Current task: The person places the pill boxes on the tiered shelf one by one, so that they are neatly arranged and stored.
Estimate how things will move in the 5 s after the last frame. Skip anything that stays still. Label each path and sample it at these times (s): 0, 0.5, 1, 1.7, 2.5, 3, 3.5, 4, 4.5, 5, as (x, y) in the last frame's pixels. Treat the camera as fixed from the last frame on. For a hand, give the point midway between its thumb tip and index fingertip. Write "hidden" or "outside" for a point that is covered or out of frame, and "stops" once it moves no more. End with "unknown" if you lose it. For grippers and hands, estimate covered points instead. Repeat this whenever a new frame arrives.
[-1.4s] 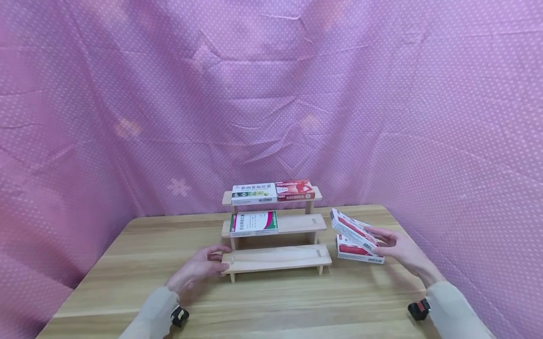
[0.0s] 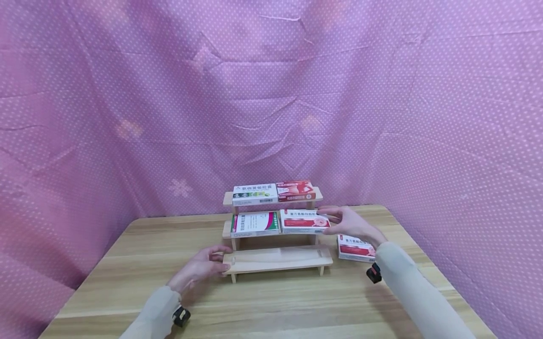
right hand: (317, 221) (313, 220) (312, 220) (310, 218) (328, 221) (352, 237) (364, 241) (365, 248) (364, 256) (367, 252)

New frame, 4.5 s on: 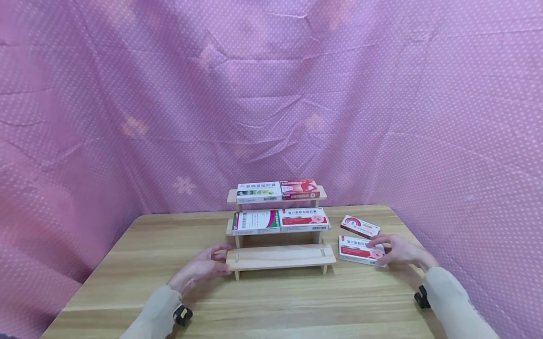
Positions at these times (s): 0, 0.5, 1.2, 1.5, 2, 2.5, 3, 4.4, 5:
white and red pill box: (362, 250) (362, 247) (358, 252) (344, 254) (324, 253) (307, 255) (290, 255) (258, 257) (257, 256)
right hand: (367, 256) (371, 252) (369, 255) (356, 255) (333, 254) (316, 256) (300, 257) (268, 257) (267, 256)

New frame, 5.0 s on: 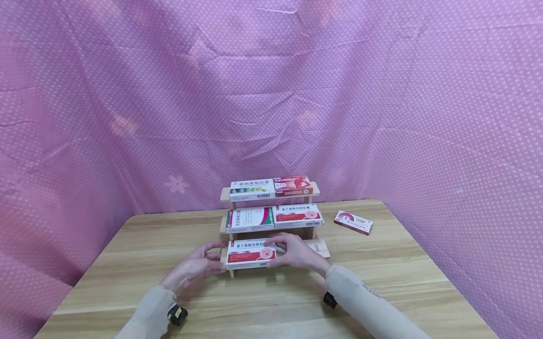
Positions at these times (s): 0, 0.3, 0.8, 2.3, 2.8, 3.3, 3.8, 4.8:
right hand: (261, 254) (261, 254) (267, 251) (299, 246) (324, 234) (341, 230) (352, 224) (357, 233)

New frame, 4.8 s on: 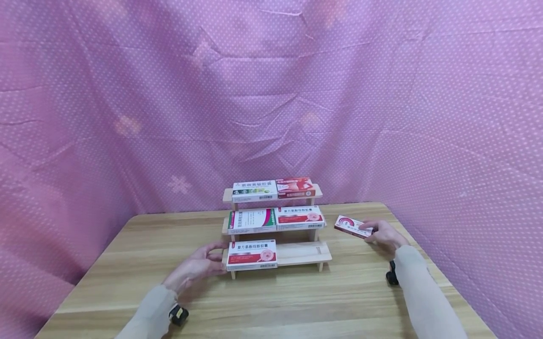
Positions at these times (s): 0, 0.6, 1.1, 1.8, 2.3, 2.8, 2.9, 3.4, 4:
small white pill box with red arcs: (354, 228) (353, 237) (351, 239) (335, 247) (319, 249) (308, 251) (307, 252) (300, 250) hidden
right hand: (359, 235) (358, 243) (360, 246) (345, 250) (331, 252) (319, 255) (318, 255) (309, 254) unknown

